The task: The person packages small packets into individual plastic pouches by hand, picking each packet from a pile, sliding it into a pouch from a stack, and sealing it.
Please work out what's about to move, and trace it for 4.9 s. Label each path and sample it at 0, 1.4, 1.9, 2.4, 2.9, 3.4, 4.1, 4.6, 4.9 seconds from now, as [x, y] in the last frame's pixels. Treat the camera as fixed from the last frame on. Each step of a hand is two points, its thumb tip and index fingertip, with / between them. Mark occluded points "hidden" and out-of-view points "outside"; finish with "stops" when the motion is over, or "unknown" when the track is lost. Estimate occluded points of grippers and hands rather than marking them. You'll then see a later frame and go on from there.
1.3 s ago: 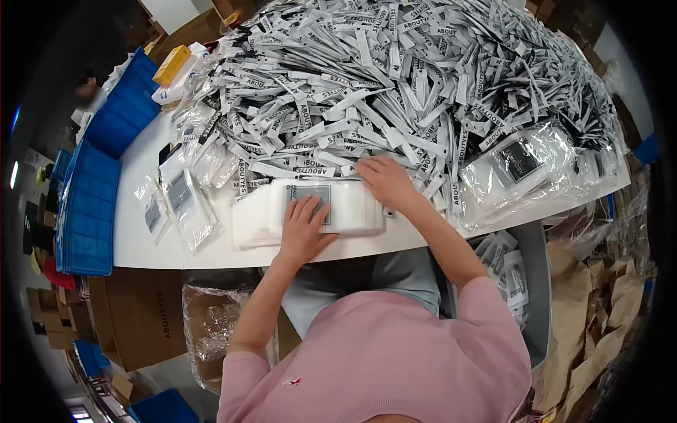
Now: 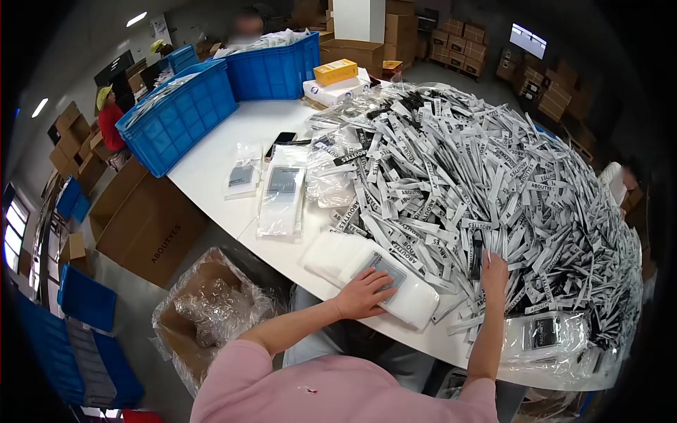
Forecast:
clear plastic pouch with grey label: [389, 283] [401, 286] [404, 286] [402, 283] [418, 272] [430, 264] [427, 228] [410, 235] [399, 240]
black and white ABOUTYES packets: [478, 257] [451, 319] [447, 305] [446, 296] [434, 301] [422, 300] [419, 262] [400, 244] [388, 249]
left hand: [382, 310]/[395, 289] [397, 287]/[398, 280] [399, 287]/[412, 280] [405, 309]/[421, 301] [417, 294]/[418, 295] [408, 281]/[417, 272] [417, 281]/[441, 263] [407, 282]/[429, 255] [409, 289]/[431, 262]
right hand: [481, 256]/[486, 263] [442, 306]/[440, 314] [437, 298]/[435, 307] [437, 289]/[440, 291] [416, 299]/[426, 305] [409, 297]/[419, 303] [425, 274]/[420, 269] [415, 276]/[410, 275] [411, 272]/[410, 270]

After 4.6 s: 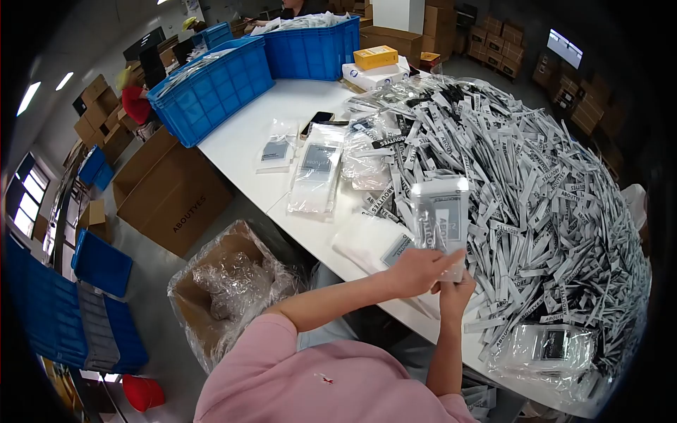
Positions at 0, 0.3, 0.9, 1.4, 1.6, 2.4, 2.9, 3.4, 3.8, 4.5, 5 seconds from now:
clear plastic pouch with grey label: [441, 226] [430, 231] [432, 235] [429, 249] [420, 278] [383, 310] [388, 315] [494, 405] hidden hidden hidden
black and white ABOUTYES packets: [434, 233] [421, 237] [424, 233] [418, 248] [407, 281] [384, 317] [391, 320] [491, 406] hidden hidden hidden
left hand: [436, 272]/[462, 247] [437, 280]/[462, 254] [424, 236]/[425, 225] [404, 213]/[403, 207] [414, 263]/[431, 233] [416, 287]/[403, 285] [414, 296]/[407, 290] [381, 272]/[389, 247] [375, 271]/[382, 244] stops
right hand: [444, 267]/[439, 266] [441, 262]/[440, 260] [438, 272]/[438, 262] [432, 289]/[431, 283] [418, 304]/[414, 302] [422, 300]/[422, 300] [420, 302]/[419, 301] [507, 396]/[510, 395] [487, 324]/[488, 318] [427, 189]/[417, 165] [497, 185]/[512, 159]

